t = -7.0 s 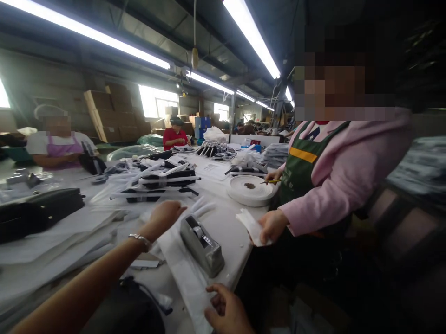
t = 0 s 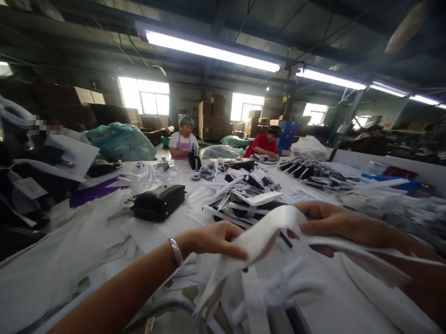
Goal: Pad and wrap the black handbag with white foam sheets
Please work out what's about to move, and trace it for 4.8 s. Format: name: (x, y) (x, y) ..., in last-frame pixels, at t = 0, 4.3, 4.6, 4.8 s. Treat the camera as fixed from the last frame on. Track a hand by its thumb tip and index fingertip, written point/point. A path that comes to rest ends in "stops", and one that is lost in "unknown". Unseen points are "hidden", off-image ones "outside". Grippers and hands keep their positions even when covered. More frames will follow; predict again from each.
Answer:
stack of long white foam strips: (254, 297) (256, 308) (255, 304) (256, 304)
right hand: (300, 215)/(296, 220) outside outside outside

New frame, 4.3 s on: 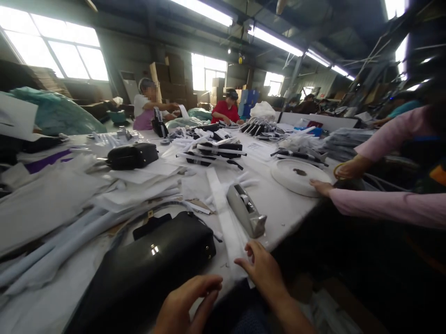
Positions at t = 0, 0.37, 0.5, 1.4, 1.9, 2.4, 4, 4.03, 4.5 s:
left hand: (218, 298)/(225, 285) (218, 302)/(224, 294) (220, 293)/(225, 285) (228, 266)/(226, 249) (226, 264)/(225, 250) (243, 281)/(247, 258) unknown
right hand: (237, 259)/(245, 253) (241, 254)/(244, 256) (244, 251)/(244, 254) (240, 255)/(236, 253) (262, 256)/(258, 253) (259, 274)/(262, 275) unknown

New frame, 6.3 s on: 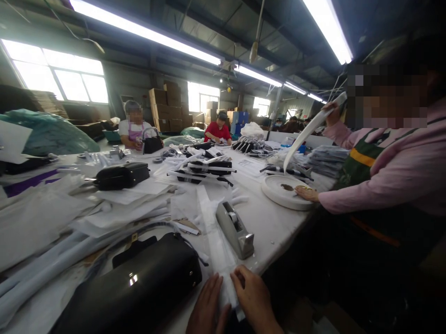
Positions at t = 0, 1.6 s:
stack of long white foam strips: (215, 238) (209, 222)

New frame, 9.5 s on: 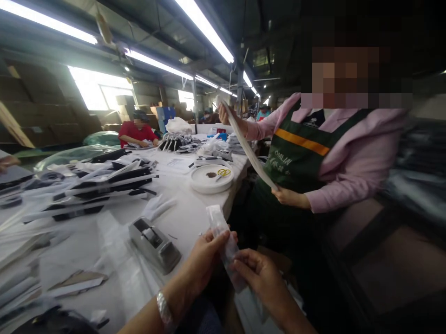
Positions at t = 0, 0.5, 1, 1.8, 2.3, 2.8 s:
translucent white foam strip: (226, 246) (257, 239) (246, 176) hidden hidden hidden
left hand: (230, 230)/(232, 231) (251, 217)/(252, 220) (242, 190)/(248, 193) (211, 203)/(216, 204) (212, 196)/(213, 194) (206, 162)/(203, 154)
right hand: (235, 258)/(233, 259) (274, 254)/(272, 263) (286, 246)/(281, 248) (263, 258)/(255, 258) (266, 260)/(260, 258) (253, 184)/(245, 188)

